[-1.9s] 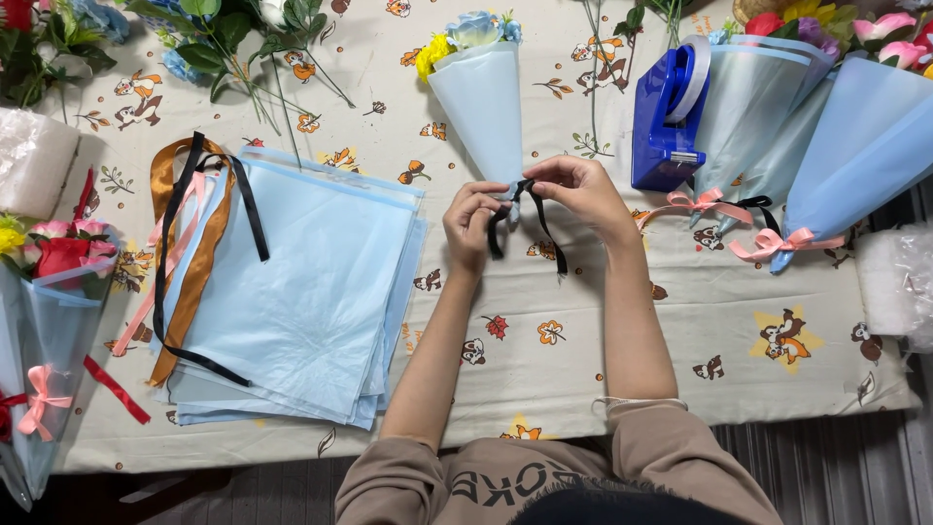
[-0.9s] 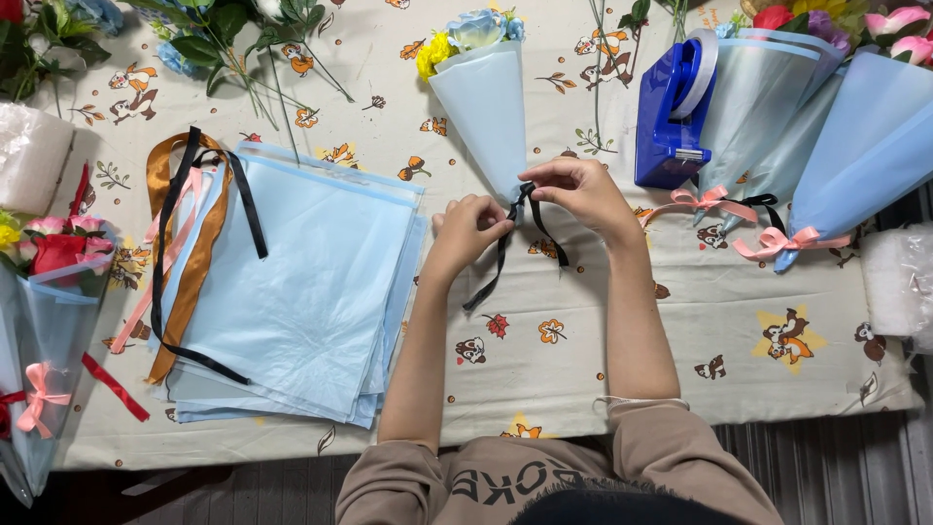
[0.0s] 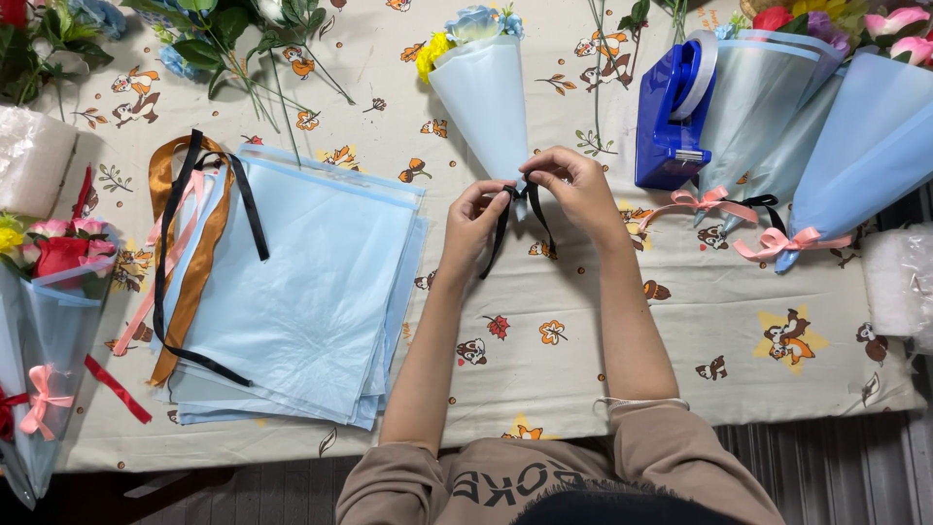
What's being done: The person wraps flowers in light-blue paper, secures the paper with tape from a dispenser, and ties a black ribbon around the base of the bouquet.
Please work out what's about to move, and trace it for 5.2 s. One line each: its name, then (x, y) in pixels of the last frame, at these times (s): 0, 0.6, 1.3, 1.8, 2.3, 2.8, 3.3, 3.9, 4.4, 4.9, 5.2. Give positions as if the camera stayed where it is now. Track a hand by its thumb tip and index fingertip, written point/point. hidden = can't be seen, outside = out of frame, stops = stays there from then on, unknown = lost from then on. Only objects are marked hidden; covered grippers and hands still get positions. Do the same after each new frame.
light-blue wrapped bouquet of yellow and blue flowers: (483, 96) (475, 94) (473, 91) (473, 90) (472, 89) (473, 90) (470, 90) stops
black ribbon: (522, 190) (517, 186) (513, 180) (512, 181) (506, 180) (503, 179) (502, 186) (498, 181) (494, 185) stops
left hand: (512, 193)/(515, 187) (505, 187)/(505, 182) (503, 187)/(504, 183) (501, 186)/(503, 185) (498, 187)/(499, 185) (499, 187)/(496, 186) (498, 185)/(498, 182) (488, 182)/(490, 178) (481, 184)/(479, 179) (483, 184)/(483, 174) (489, 187)/(487, 175)
right hand: (526, 175)/(522, 167) (520, 166)/(515, 167) (525, 164)/(520, 151) (529, 167)/(518, 156) (531, 169)/(523, 164) (517, 171)/(519, 156) (515, 197)/(514, 168) (508, 182)/(504, 175) (502, 183)/(497, 177) stops

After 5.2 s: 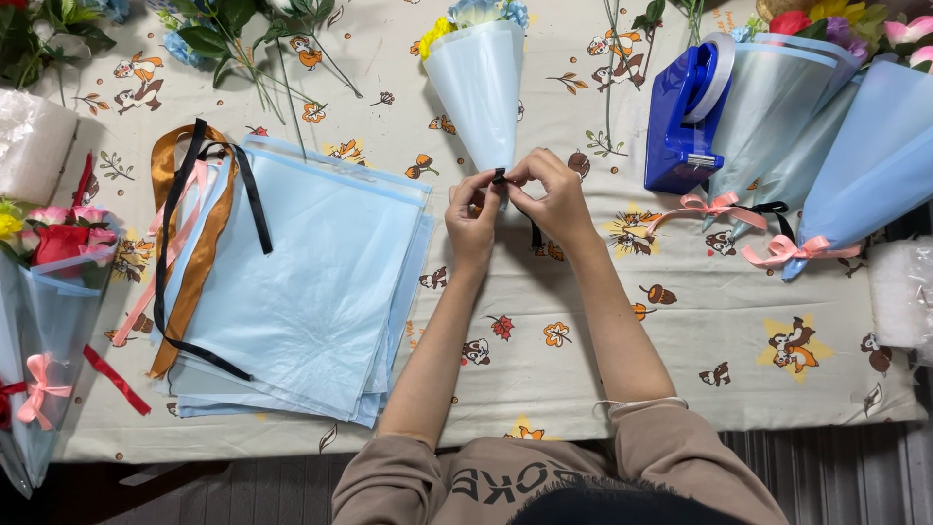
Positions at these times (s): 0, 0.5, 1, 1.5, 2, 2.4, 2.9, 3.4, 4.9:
black ribbon: (500, 176) (504, 180) (497, 180) (498, 177) (512, 185) (513, 187) (517, 191) (515, 190) (508, 183)
left hand: (499, 183)/(497, 171) (509, 188)/(505, 176) (493, 179)/(496, 177) (503, 181)/(504, 180) (450, 179)/(482, 171) (497, 184)/(491, 184) (502, 217)/(498, 211) (503, 198)/(500, 191) (510, 184)/(507, 177)

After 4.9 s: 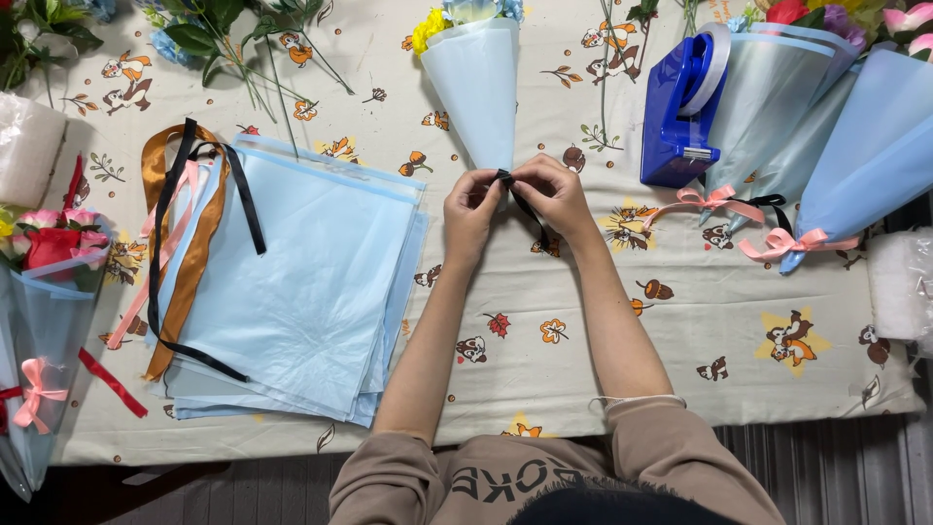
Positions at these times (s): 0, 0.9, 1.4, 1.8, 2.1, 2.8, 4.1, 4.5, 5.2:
left hand: (505, 181)/(503, 173) (493, 175)/(492, 170) (487, 173)/(492, 168) (482, 174)/(487, 164) (491, 179)/(496, 169) (486, 170)/(495, 178) (498, 177)/(499, 176) (506, 185)/(506, 186) (500, 179)/(493, 182)

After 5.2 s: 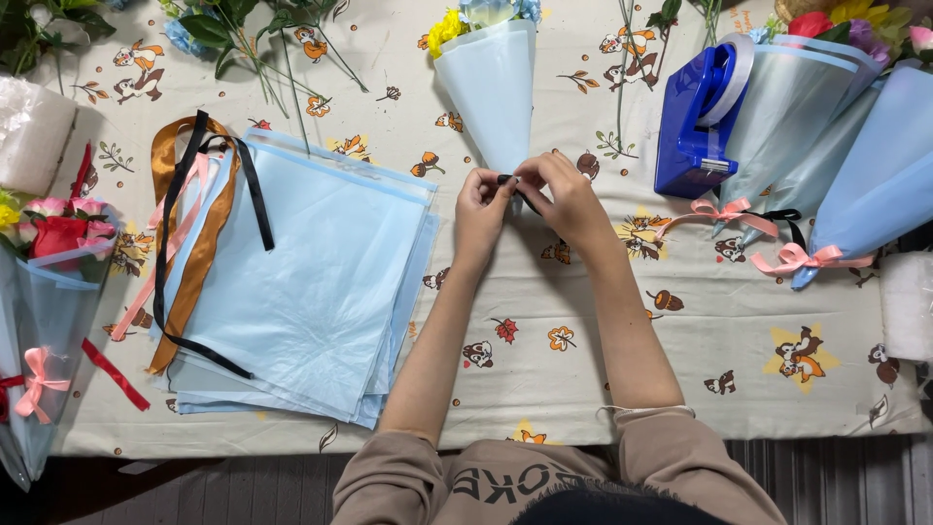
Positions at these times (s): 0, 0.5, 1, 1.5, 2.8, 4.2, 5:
left hand: (513, 178)/(505, 182) (509, 177)/(503, 182) (527, 184)/(517, 185) (522, 184)/(512, 184) (513, 178)/(501, 183) (514, 193)/(498, 203) (502, 195)/(498, 184)
right hand: (520, 181)/(519, 173) (516, 188)/(511, 176) (530, 175)/(531, 167) (522, 184)/(520, 174) (525, 172)/(526, 171) (541, 152)/(545, 155) (510, 192)/(523, 187)

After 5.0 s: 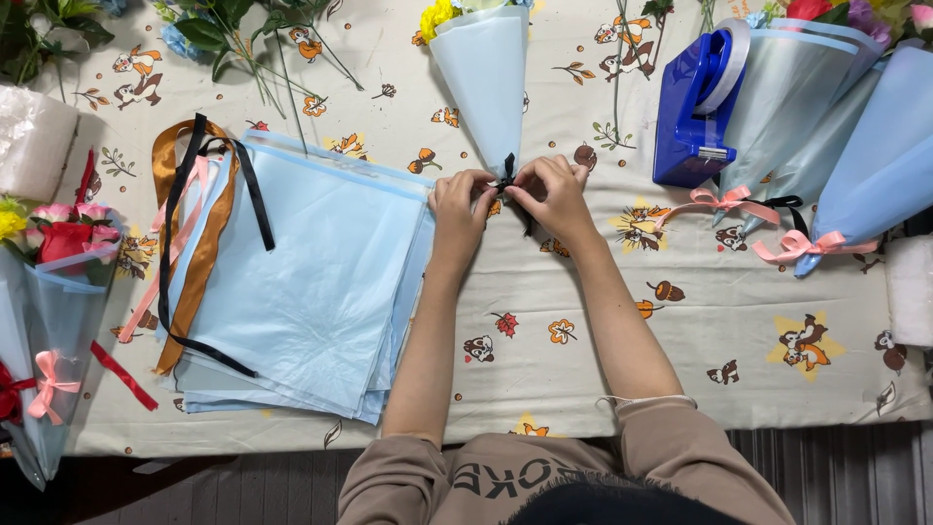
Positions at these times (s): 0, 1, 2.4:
black ribbon: (506, 182) (508, 174) (524, 171)
left hand: (498, 193)/(493, 182) (504, 176)/(501, 174) (470, 158)/(483, 162)
right hand: (506, 190)/(518, 185) (511, 176)/(520, 177) (524, 185)/(536, 161)

